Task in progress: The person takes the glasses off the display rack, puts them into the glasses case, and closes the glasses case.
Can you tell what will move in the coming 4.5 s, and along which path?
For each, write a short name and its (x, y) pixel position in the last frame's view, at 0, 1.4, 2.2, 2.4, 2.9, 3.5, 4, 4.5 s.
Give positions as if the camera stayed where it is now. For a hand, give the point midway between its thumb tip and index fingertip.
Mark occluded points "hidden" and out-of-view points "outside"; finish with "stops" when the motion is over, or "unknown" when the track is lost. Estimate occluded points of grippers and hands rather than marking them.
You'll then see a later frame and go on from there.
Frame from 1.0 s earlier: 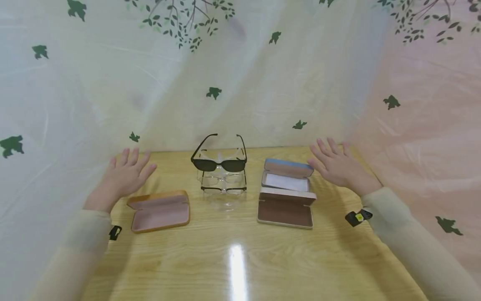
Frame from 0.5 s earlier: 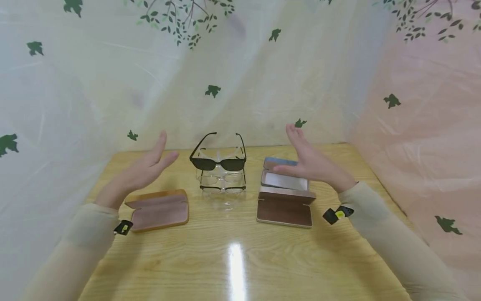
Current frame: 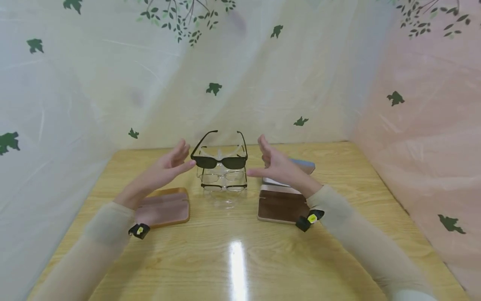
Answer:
black sunglasses: (219, 161) (219, 162) (219, 160) (221, 160) (231, 170) (235, 178) (237, 178) (242, 179)
left hand: (190, 150) (196, 155) (196, 153) (197, 153) (203, 159) (208, 166) (210, 168) (215, 171)
right hand: (255, 151) (246, 152) (246, 149) (248, 149) (260, 157) (264, 165) (267, 166) (268, 165)

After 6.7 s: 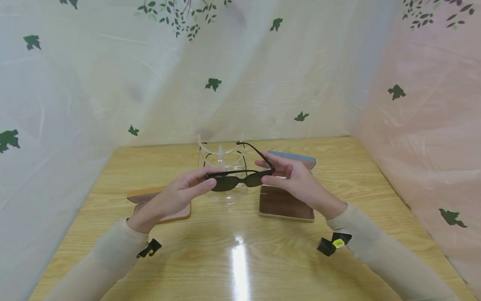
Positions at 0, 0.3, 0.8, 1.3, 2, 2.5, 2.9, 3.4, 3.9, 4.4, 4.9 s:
black sunglasses: (241, 180) (245, 180) (245, 185) (245, 191) (240, 191) (209, 190) (176, 199) (161, 209) stops
left hand: (222, 178) (223, 178) (224, 180) (221, 187) (215, 188) (184, 188) (155, 193) (141, 207) stops
right hand: (263, 166) (265, 166) (264, 181) (263, 188) (259, 187) (236, 182) (209, 190) (191, 200) (188, 201) stops

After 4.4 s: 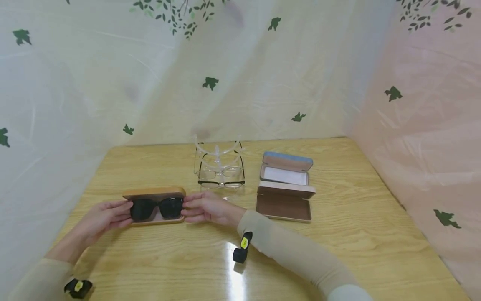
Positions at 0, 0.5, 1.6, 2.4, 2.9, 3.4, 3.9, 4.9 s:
left hand: (135, 205) (133, 206) (126, 193) (130, 195) (131, 195) (130, 198) (130, 200) (134, 206)
right hand: (185, 204) (185, 205) (183, 193) (176, 192) (177, 193) (178, 196) (178, 199) (177, 207)

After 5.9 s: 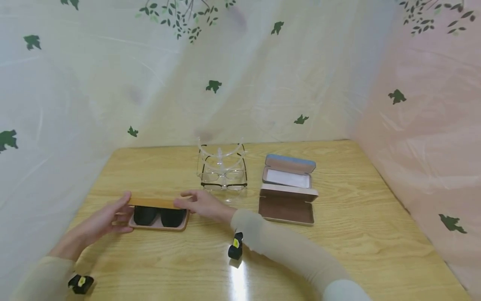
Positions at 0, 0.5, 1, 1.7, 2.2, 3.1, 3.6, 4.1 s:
orange glasses case: (159, 212) (160, 215) (160, 215) (162, 226) stops
left hand: (132, 199) (137, 208) (138, 209) (157, 178) (188, 160) (199, 163) stops
right hand: (178, 199) (177, 209) (177, 209) (198, 201) (247, 157) (246, 162) stops

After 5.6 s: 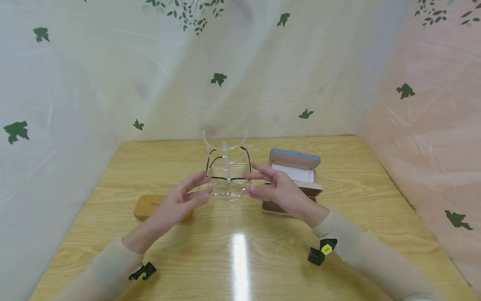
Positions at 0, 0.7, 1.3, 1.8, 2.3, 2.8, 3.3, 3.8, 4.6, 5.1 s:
thin metal-framed glasses: (229, 193) (234, 195) (235, 194) (237, 192) (237, 192) (239, 192) (242, 191) (244, 191) (245, 193) (256, 194)
left hand: (208, 183) (214, 189) (217, 190) (218, 192) (219, 194) (220, 193) (222, 192) (224, 193) (226, 195) (237, 196)
right hand: (251, 175) (262, 178) (263, 177) (264, 176) (264, 177) (265, 179) (266, 181) (264, 189) (266, 192) (275, 194)

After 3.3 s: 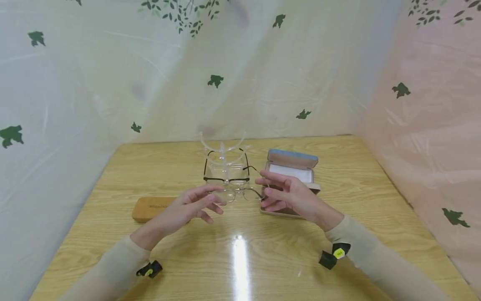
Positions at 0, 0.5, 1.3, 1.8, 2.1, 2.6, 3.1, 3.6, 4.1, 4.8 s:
thin metal-framed glasses: (240, 192) (242, 192) (243, 194) (253, 195) (264, 201) (285, 201) stops
left hand: (220, 194) (221, 195) (224, 197) (235, 197) (248, 200) (265, 198) (268, 201) (268, 202) (268, 201) (264, 197)
right hand: (263, 182) (262, 190) (264, 193) (273, 194) (284, 201) (303, 202) (310, 203) (309, 202) (310, 202) (316, 198)

